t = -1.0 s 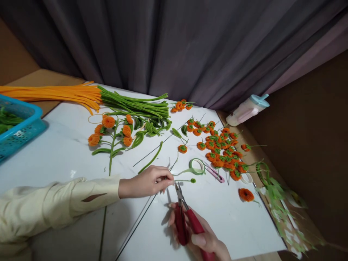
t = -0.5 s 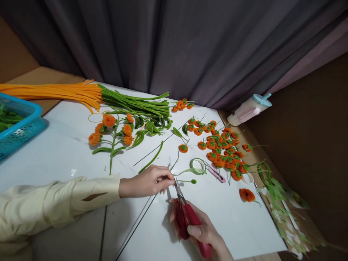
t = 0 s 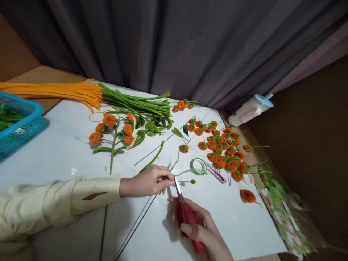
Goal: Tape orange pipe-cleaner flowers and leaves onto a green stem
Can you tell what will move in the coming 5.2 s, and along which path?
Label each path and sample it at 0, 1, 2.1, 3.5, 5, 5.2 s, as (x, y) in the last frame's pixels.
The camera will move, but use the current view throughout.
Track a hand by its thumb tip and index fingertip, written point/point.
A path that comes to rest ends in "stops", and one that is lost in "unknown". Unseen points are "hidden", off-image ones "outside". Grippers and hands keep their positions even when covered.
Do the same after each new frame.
red-handled wire cutters: (186, 215) (187, 215) (188, 216) (296, 211) (291, 211) (291, 211)
left hand: (174, 182)/(173, 188) (175, 186)/(173, 192) (175, 188)/(173, 195) (175, 185)/(175, 188) (175, 187)/(174, 192) (174, 186)/(173, 192)
right hand: (183, 227)/(173, 204) (171, 215)/(175, 215) (174, 220)/(176, 217) (279, 204)/(287, 206) (185, 185)/(176, 187) (186, 190)/(177, 193)

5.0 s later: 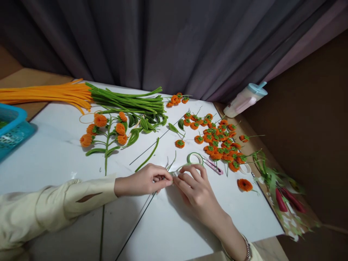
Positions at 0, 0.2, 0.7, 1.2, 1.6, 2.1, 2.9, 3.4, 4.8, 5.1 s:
small green bud on a short wire: hidden hidden (179, 180) (182, 182) (185, 184) (188, 186) (188, 186) (188, 186) (172, 133) hidden
long green stem wire: (151, 199) (151, 199) (151, 199) (151, 199) (151, 199) (149, 200) (152, 196) (152, 194) (153, 190) (153, 189)
left hand: (171, 183)/(171, 187) (170, 181)/(170, 188) (172, 181)/(172, 186) (172, 180)/(170, 187) (172, 180)/(170, 187) (172, 179)/(173, 182) (171, 175)/(164, 170) (170, 168)/(164, 166) (170, 168)/(165, 160) (167, 169)/(164, 161)
right hand: (181, 180)/(172, 183) (182, 185)/(173, 189) (187, 180)/(179, 182) (187, 186)/(169, 178) (185, 188)/(168, 180) (262, 181)/(254, 180) (270, 179)/(263, 177) unknown

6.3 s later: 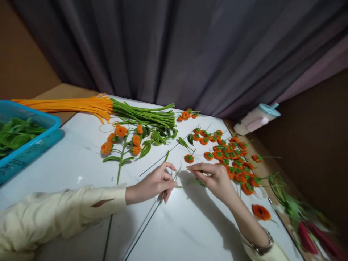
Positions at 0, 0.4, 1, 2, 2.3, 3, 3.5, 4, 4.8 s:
left hand: (180, 182)/(176, 173) (182, 182)/(180, 173) (181, 182)/(181, 173) (182, 182)/(182, 175) (182, 182)/(182, 174) (182, 182)/(181, 174) (182, 180)/(181, 174) (183, 179)/(182, 176) (181, 179)/(183, 170)

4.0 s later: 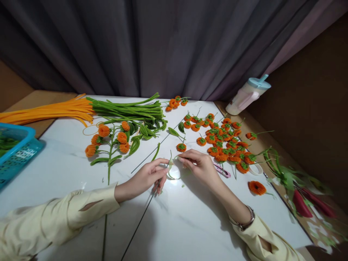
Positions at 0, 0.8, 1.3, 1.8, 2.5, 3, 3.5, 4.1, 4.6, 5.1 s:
right hand: (181, 158)/(176, 159) (180, 162)/(175, 163) (178, 162)/(174, 163) (176, 159)/(173, 160) (178, 161)/(173, 159) (177, 163)/(174, 165) (178, 164)/(173, 166) (176, 162)/(173, 163) (176, 159)/(171, 160) (172, 161)/(170, 160)

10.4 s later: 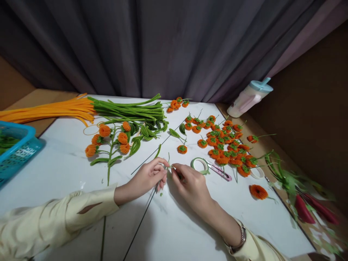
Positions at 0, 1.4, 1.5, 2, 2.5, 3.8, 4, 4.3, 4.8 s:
small green bud on a short wire: (172, 168) (178, 164) (178, 164) (176, 157) (179, 155) (176, 155) stops
left hand: (171, 170)/(168, 169) (171, 172)/(164, 166) (170, 170)/(162, 165) (170, 167)/(170, 161) (171, 167)/(170, 169) (170, 165)/(166, 171) stops
right hand: (175, 170)/(170, 173) (183, 165)/(178, 169) (183, 165)/(178, 167) (175, 158)/(173, 161) (173, 158)/(174, 155) (175, 156)/(173, 149) (173, 159)/(172, 165) (166, 164)/(167, 166) (165, 160)/(171, 164)

